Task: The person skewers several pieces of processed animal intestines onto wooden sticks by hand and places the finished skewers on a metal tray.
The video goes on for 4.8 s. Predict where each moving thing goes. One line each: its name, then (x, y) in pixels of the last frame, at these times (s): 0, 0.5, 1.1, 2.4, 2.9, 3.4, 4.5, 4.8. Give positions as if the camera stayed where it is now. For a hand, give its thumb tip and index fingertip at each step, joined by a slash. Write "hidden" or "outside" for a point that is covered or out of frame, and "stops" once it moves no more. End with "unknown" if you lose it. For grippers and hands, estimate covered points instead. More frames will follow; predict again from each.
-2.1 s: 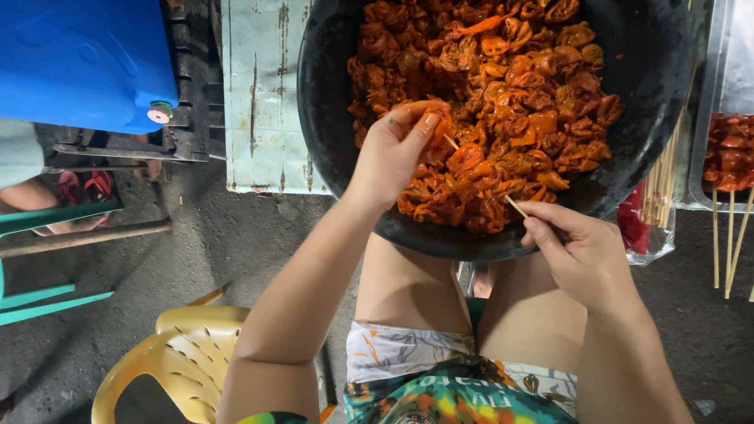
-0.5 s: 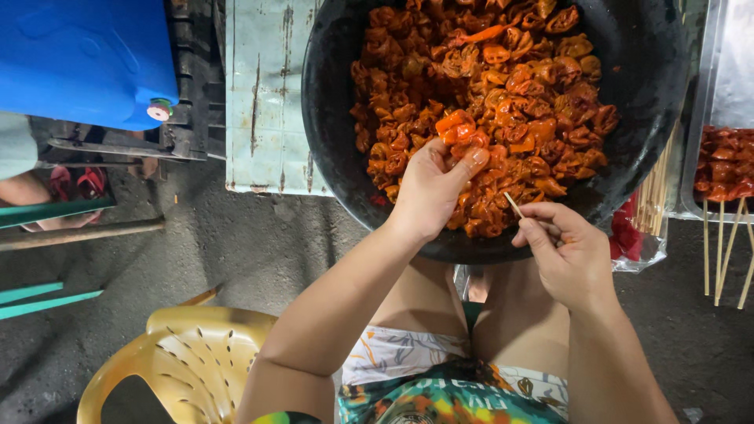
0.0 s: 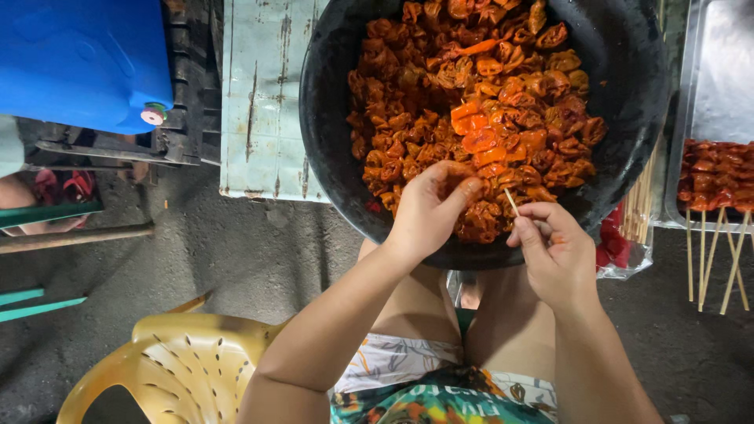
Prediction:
wooden skewer with intestines: (492, 159) (493, 152) (498, 142) (696, 154) outside outside stops
wooden skewer with intestines: hidden hidden hidden hidden hidden hidden (727, 206) (577, 263)
orange intestine piece: (469, 118) (480, 107) (507, 85) (639, 98) outside hidden hidden hidden
left hand: (474, 184)/(478, 176) (453, 216)/(472, 170) (483, 160)/(483, 131) (446, 191)/(446, 163) (440, 190)/(438, 167) (444, 192)/(441, 167) (429, 129)/(428, 123) (436, 131)/(451, 114)
right hand: (521, 222)/(518, 212) (527, 212)/(525, 203) (533, 206)/(523, 206) (636, 231)/(637, 223) outside (678, 114)/(682, 109) outside (569, 287)/(563, 279)

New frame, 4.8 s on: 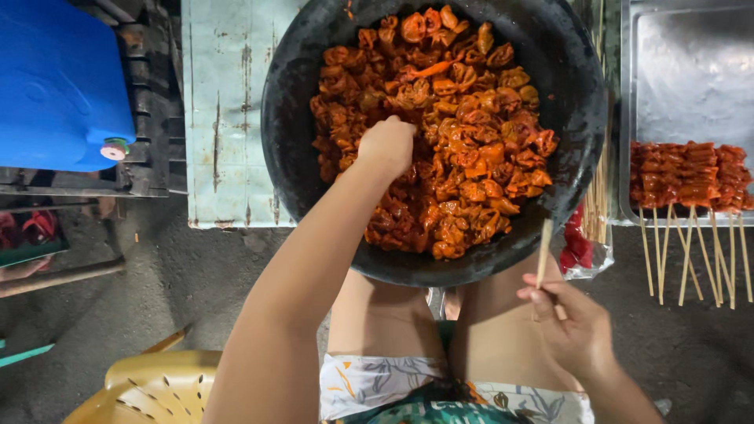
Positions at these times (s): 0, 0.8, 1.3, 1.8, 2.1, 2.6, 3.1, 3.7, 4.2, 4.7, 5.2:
wooden skewer with intestines: (541, 269) (473, 227) (469, 235) (468, 206) (496, 187) (492, 189) (480, 213) (467, 228) (494, 203) (495, 209) (476, 231)
orange intestine piece: hidden (406, 160) (415, 171) (466, 203) (495, 189) (492, 190) (480, 213) (466, 226) (496, 207) (498, 214) (476, 231)
left hand: (398, 150)/(412, 132) (398, 152)/(406, 145) (412, 178)/(417, 159) (424, 200)/(428, 175) (412, 141)/(407, 129) (435, 172)/(428, 139) (416, 183)/(432, 167) (408, 187)/(408, 163) (426, 194)/(424, 171) (440, 174)/(435, 168) (418, 165)/(416, 158)
right hand: (535, 293)/(530, 285) (513, 280)/(500, 250) (503, 279)/(492, 250) (499, 260)/(493, 233) (523, 250)/(518, 223) (519, 251)/(515, 223) (510, 270)/(504, 240) (498, 279)/(489, 251) (523, 266)/(519, 239) (528, 277)/(522, 247) (514, 285)/(507, 257)

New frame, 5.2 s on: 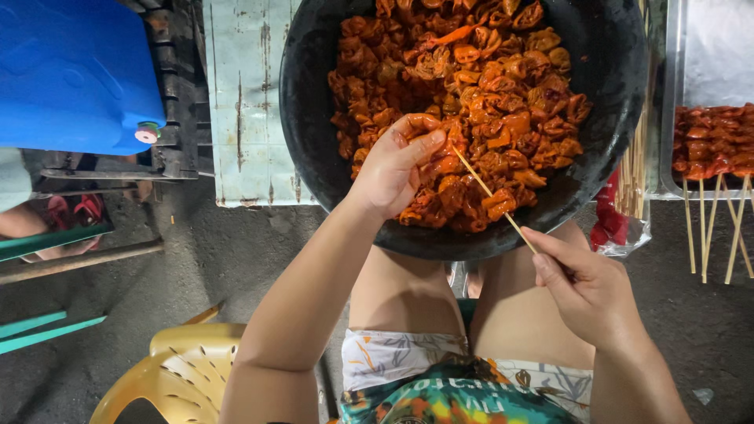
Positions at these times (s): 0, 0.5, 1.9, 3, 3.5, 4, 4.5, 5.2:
wooden skewer with intestines: (498, 204) (483, 189) (486, 195) (483, 186) (514, 155) (511, 173) (484, 189) (477, 201)
orange intestine piece: (498, 204) (486, 195) (492, 201) (487, 192) (520, 166) (518, 183) (491, 199) (485, 209)
orange intestine piece: (445, 144) (475, 175) (480, 188) (478, 178) (513, 151) (510, 168) (483, 188) (475, 198)
orange intestine piece: hidden hidden (428, 135) (465, 166) (504, 131) (500, 152) (472, 173) (461, 185)
orange intestine piece: hidden hidden hidden hidden (445, 159) (421, 127) (432, 137) (427, 136)
left hand: (436, 133)/(435, 126) (470, 174)/(476, 158) (422, 129)/(428, 117) (467, 163)/(477, 153) (448, 167)/(447, 154) (417, 129)/(424, 131) (425, 147)/(427, 121) (418, 130)/(421, 119)
right hand: (538, 260)/(532, 230) (522, 250)/(515, 221) (534, 252)/(524, 223) (519, 240)/(510, 214) (544, 226)/(541, 196) (546, 236)/(541, 208) (528, 250)/(521, 221) (525, 258)/(516, 229)

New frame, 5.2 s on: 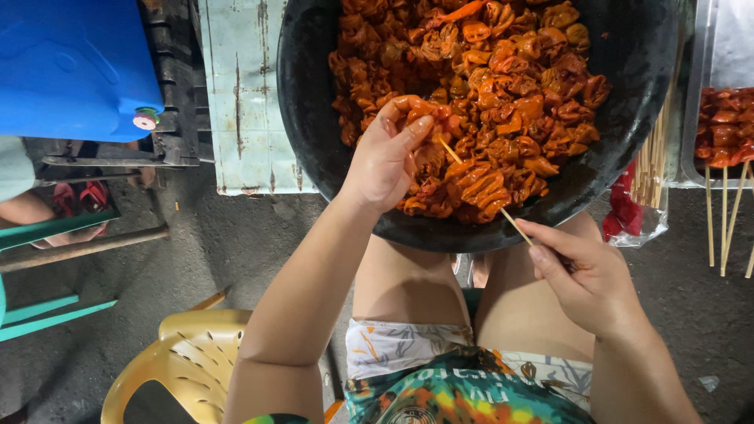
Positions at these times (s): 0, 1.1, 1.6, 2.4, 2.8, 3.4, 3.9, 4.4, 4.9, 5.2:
wooden skewer with intestines: (485, 192) (488, 187) (484, 189) (489, 179) (483, 188) (481, 186) (477, 168) (507, 134) (524, 138) (528, 141)
orange intestine piece: (494, 201) (496, 196) (494, 198) (498, 191) (493, 198) (488, 197) (484, 183) (516, 152) (536, 160) (540, 162)
orange intestine piece: (434, 124) (442, 138) (446, 142) (450, 140) (444, 138) (447, 152) (449, 136) (477, 95) (497, 96) (502, 101)
left hand: (424, 118)/(427, 105) (428, 123)/(435, 114) (431, 129)/(442, 134) (425, 139)/(431, 138) (424, 132)/(426, 125) (445, 145)/(452, 142) (466, 167)/(465, 136) (459, 164)/(465, 150) (452, 176)/(446, 161) (422, 155)/(431, 132)
right hand: (535, 253)/(526, 222) (535, 248)/(527, 218) (534, 247)/(526, 219) (533, 242)/(526, 215) (533, 247)/(523, 220) (527, 244)/(517, 218) (519, 232)/(507, 207) (540, 202)/(536, 184) (560, 210)/(554, 192) (562, 210)/(557, 192)

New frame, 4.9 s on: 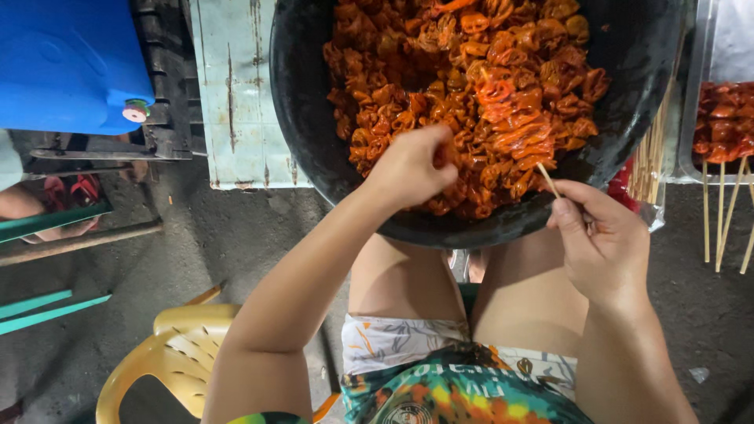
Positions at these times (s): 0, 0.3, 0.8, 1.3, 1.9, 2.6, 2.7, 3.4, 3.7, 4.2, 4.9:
wooden skewer with intestines: (522, 132) (526, 136) (522, 143) (500, 150) (517, 137) (495, 158) (494, 158) (495, 159) (493, 161) (492, 149) (495, 142)
orange intestine piece: (534, 154) (537, 157) (534, 159) (513, 166) (529, 157) (509, 173) (507, 174) (507, 173) (506, 174) (503, 160) (504, 155)
orange intestine piece: (495, 90) (500, 95) (496, 99) (473, 118) (493, 99) (465, 129) (464, 130) (468, 133) hidden hidden hidden
orange intestine piece: hidden hidden hidden hidden hidden (430, 104) (433, 108) (443, 110) (448, 114) (445, 108) (454, 104)
left hand: (449, 170)/(444, 156) (419, 149)/(429, 125) (432, 121)/(427, 117) (416, 100)/(417, 92) (447, 164)/(453, 143) (416, 107)/(429, 98) (422, 103)/(434, 94) (430, 106)/(437, 97) (439, 108)/(451, 98) (437, 103)/(443, 88) (448, 103)/(454, 91)
right hand: (557, 205)/(552, 187) (559, 205)/(555, 187) (559, 208)/(555, 190) (544, 210)/(541, 191) (558, 205)/(553, 187) (546, 215)/(541, 194) (544, 215)/(539, 194) (545, 214)/(539, 194) (544, 215)/(539, 194) (539, 203)/(537, 182) (537, 204)/(534, 184)

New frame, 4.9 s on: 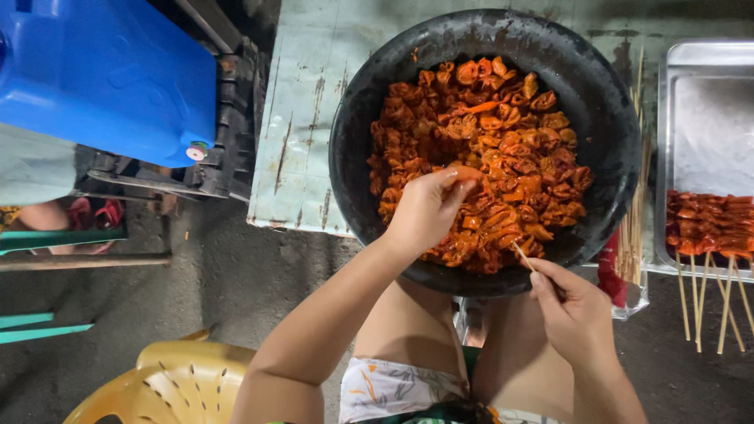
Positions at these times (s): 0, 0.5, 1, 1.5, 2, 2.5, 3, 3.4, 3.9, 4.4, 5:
wooden skewer with intestines: (502, 223) (503, 224) (502, 220) (515, 213) (530, 216) (514, 225) (514, 228) (522, 223) (564, 220) outside outside
orange intestine piece: (509, 234) (509, 237) (515, 234) (521, 232) (538, 237) (522, 242) (521, 244) (529, 240) (565, 238) outside hidden
orange intestine piece: (474, 187) (482, 195) (483, 192) (501, 176) (515, 181) (496, 190) (498, 193) (506, 184) (557, 179) outside hidden
left hand: (469, 186)/(474, 178) (496, 214)/(500, 194) (504, 227)/(501, 200) (493, 226)/(481, 187) (454, 234)/(452, 217) (499, 194)/(504, 178) (501, 202)/(503, 186) (463, 199)/(459, 172) (462, 238)/(458, 214) (455, 234)/(452, 213) (453, 238)/(451, 218)
right hand: (537, 279)/(534, 262) (534, 282)/(528, 265) (529, 280)/(524, 264) (538, 278)/(525, 265) (552, 279)/(544, 264) (539, 283)/(535, 269) (539, 285)/(536, 270) (544, 283)/(538, 269) (581, 282)/(564, 282) outside (707, 223)/(716, 220)

